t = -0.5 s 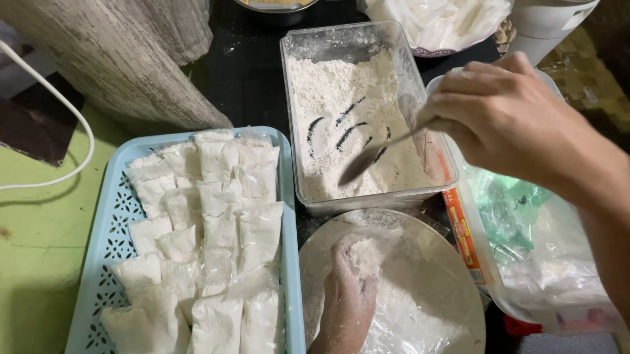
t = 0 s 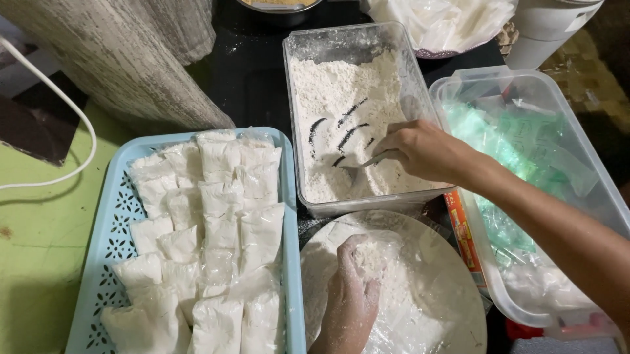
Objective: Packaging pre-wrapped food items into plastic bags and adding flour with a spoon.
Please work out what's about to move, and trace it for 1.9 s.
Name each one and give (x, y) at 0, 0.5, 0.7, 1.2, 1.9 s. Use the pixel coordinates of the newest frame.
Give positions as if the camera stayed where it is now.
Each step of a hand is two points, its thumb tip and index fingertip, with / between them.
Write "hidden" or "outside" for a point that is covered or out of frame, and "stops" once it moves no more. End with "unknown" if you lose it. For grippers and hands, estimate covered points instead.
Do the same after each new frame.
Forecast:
metal spoon: (364, 166) (357, 167) (355, 163) (373, 156) (412, 187)
left hand: (365, 286)/(367, 240) (365, 285)/(367, 239) (368, 284)/(369, 240) (364, 284)/(365, 237) (366, 281)/(351, 237)
right hand: (382, 148)/(372, 154) (384, 154)/(379, 151) (384, 152)/(378, 151) (404, 143)/(400, 136) (440, 168)/(427, 156)

